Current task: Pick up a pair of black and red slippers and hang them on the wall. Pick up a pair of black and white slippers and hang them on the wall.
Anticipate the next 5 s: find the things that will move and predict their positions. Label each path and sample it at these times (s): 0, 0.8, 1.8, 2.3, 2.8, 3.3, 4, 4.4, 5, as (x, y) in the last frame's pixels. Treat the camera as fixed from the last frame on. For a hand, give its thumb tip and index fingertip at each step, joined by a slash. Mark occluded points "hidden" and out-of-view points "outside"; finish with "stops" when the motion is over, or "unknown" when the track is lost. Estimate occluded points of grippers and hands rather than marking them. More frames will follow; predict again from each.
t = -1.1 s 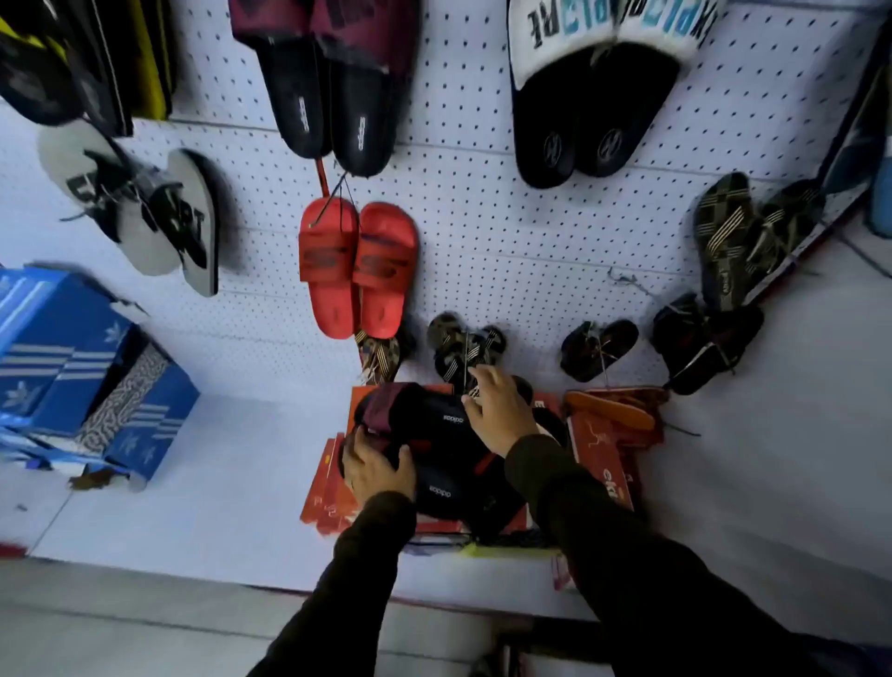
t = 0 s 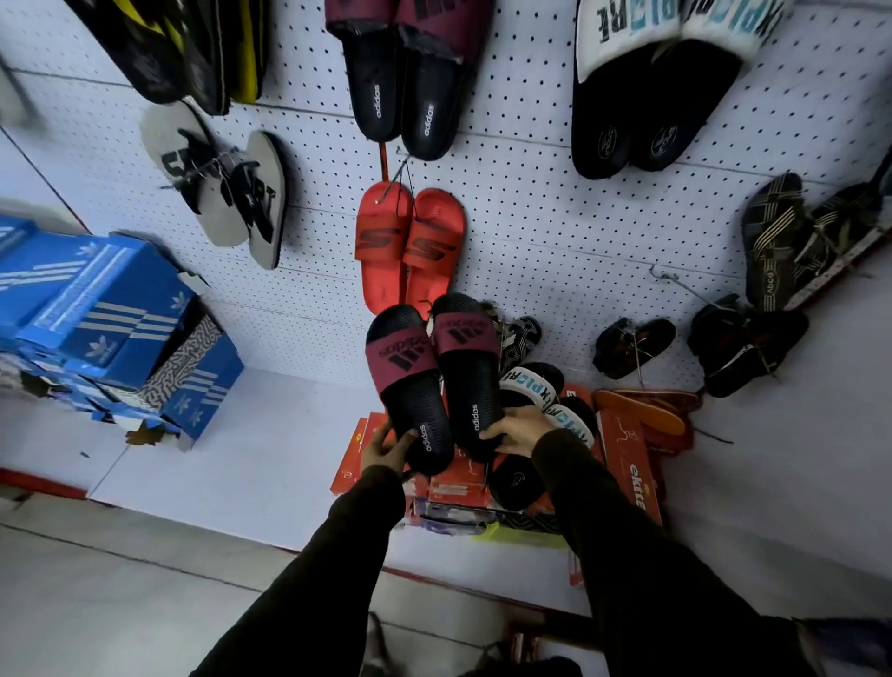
pair of black and maroon slides: (438, 381) (403, 26) (384, 41) stops
pair of black and white slides: (541, 430) (541, 430) (541, 430) (525, 429) (530, 437) (533, 432) (617, 244) (741, 30) (695, 71)
left hand: (417, 432)/(400, 421) (320, 122)/(303, 96) (338, 157)/(319, 136) (439, 362)/(425, 339) (493, 420)/(475, 414) (495, 445)/(480, 439) (545, 302)/(522, 281) (610, 145)/(576, 126) (604, 151)/(579, 130)
right hand: (481, 441)/(478, 423) (437, 185)/(459, 154) (422, 193)/(441, 187) (522, 401)/(525, 397) (524, 486)/(543, 481) (541, 491)/(552, 472) (626, 346)/(662, 313) (747, 184)/(798, 135) (718, 165)/(769, 124)

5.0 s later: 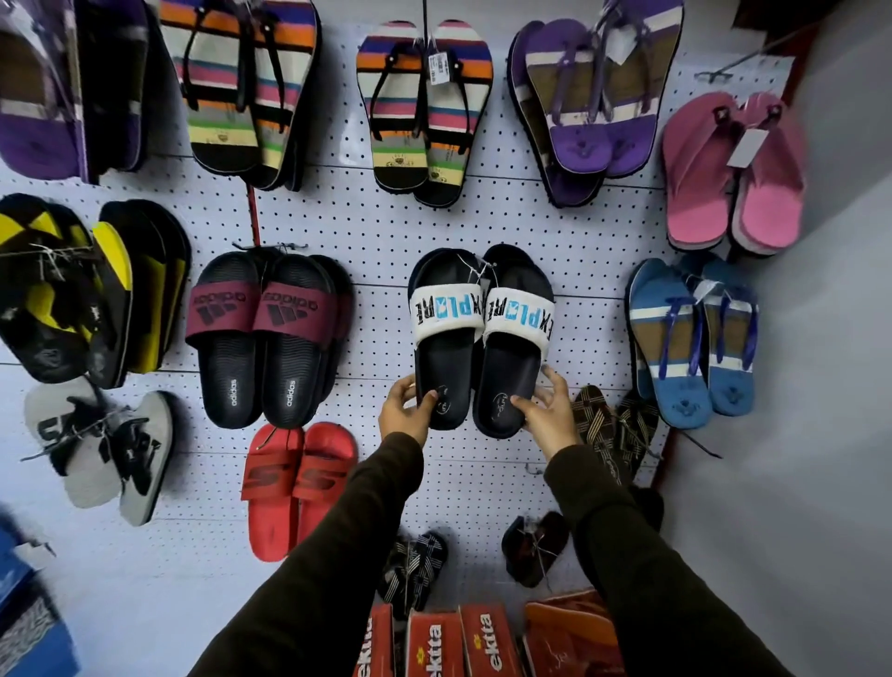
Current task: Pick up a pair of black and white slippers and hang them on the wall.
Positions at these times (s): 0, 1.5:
pair of black and white slides: (481, 342) (454, 326)
left hand: (434, 395)/(417, 380) (229, 347)/(220, 310)
right hand: (514, 398)/(540, 368) (264, 354)/(278, 313)

